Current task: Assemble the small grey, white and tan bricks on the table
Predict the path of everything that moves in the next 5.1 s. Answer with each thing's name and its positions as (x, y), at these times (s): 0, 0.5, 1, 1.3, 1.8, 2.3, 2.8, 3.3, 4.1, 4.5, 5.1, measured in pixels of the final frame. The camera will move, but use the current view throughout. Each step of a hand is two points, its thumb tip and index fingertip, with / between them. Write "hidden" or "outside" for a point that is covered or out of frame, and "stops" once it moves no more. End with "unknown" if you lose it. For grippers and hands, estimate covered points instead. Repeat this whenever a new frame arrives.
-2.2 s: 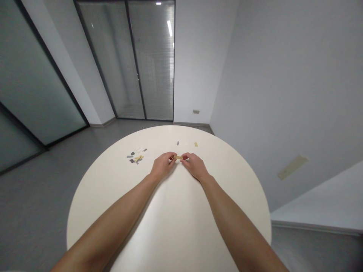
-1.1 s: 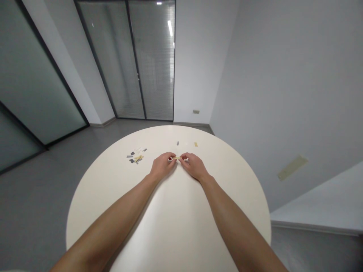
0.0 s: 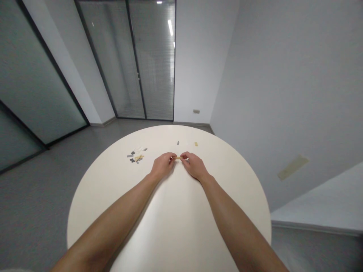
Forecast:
small tan brick: (178, 158) (178, 158) (178, 158) (179, 157) (179, 157) (178, 157) (179, 159) (179, 158) (177, 160) (180, 158) (197, 150)
right hand: (182, 160)/(181, 158) (183, 160)/(181, 158) (183, 161)/(181, 158) (183, 161)/(181, 158) (183, 160)/(181, 157) (183, 160)/(181, 157) (184, 160)/(182, 159) (183, 160)/(182, 159) (179, 161)/(178, 162) (183, 160)/(183, 160) (200, 151)/(200, 153)

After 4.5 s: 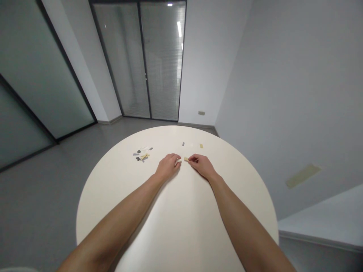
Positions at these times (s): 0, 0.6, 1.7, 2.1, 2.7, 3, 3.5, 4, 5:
small tan brick: (186, 159) (203, 153) (203, 146) stops
small grey brick: (151, 149) (151, 149) (151, 149) (151, 149) (151, 149) (151, 149) hidden hidden (175, 158)
left hand: (179, 162)/(181, 160) (179, 163)/(181, 163) (179, 162)/(181, 162) (179, 162)/(181, 162) (179, 163)/(181, 163) (174, 161)/(175, 160) (167, 156)/(158, 151) (166, 155)/(158, 152) (172, 159)/(176, 158)
right hand: (189, 162)/(188, 161) (206, 154)/(205, 155) (205, 149)/(204, 146) (205, 150)/(205, 145) (201, 156)/(207, 152) (199, 160)/(205, 154) (199, 160)/(205, 154) (199, 160)/(205, 154) (189, 161)/(187, 159)

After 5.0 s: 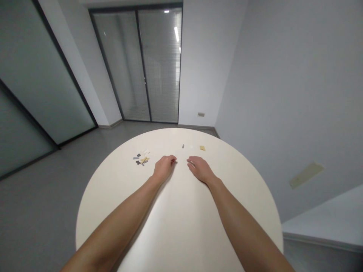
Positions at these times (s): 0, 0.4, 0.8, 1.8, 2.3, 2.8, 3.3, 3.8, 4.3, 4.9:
left hand: (172, 162)/(176, 160) (180, 165)/(181, 163) stops

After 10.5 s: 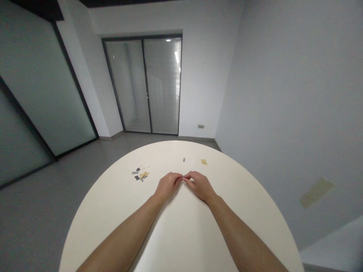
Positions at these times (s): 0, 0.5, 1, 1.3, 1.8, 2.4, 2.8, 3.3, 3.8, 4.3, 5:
small grey brick: (183, 177) (182, 177) (182, 177) (182, 178) (182, 178) (179, 177) (179, 165) (180, 163) (181, 161) stops
left hand: (180, 179)/(183, 179) (180, 179)/(182, 178) (180, 179)/(183, 178) (179, 179)/(182, 178) (178, 180)/(181, 179) (173, 177)/(175, 176) stops
right hand: (185, 180)/(185, 180) (184, 179)/(184, 180) (185, 180)/(184, 179) (186, 181)/(183, 179) (186, 180)/(183, 179) (182, 179)/(179, 180) (182, 173)/(179, 167) (180, 165)/(181, 160) (181, 165)/(182, 159) (182, 165)/(184, 158) (185, 176)/(186, 169)

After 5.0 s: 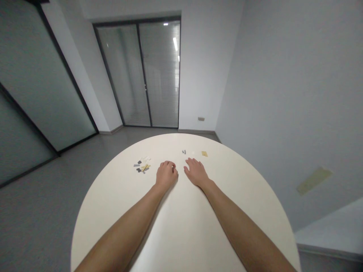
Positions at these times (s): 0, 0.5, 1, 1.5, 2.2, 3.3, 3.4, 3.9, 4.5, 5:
long tan brick: (146, 168) (156, 167) (166, 167) (177, 166) (183, 170) (184, 164) stops
left hand: (173, 169)/(175, 167) (161, 164)/(159, 159) (149, 163)/(150, 160) (175, 170)/(181, 165) (183, 171)/(187, 170) (178, 167)/(180, 166) stops
right hand: (186, 167)/(186, 161) (187, 171)/(187, 165) (188, 171)/(187, 165) (187, 171)/(184, 167) (186, 172)/(183, 174) (188, 166)/(186, 166) stops

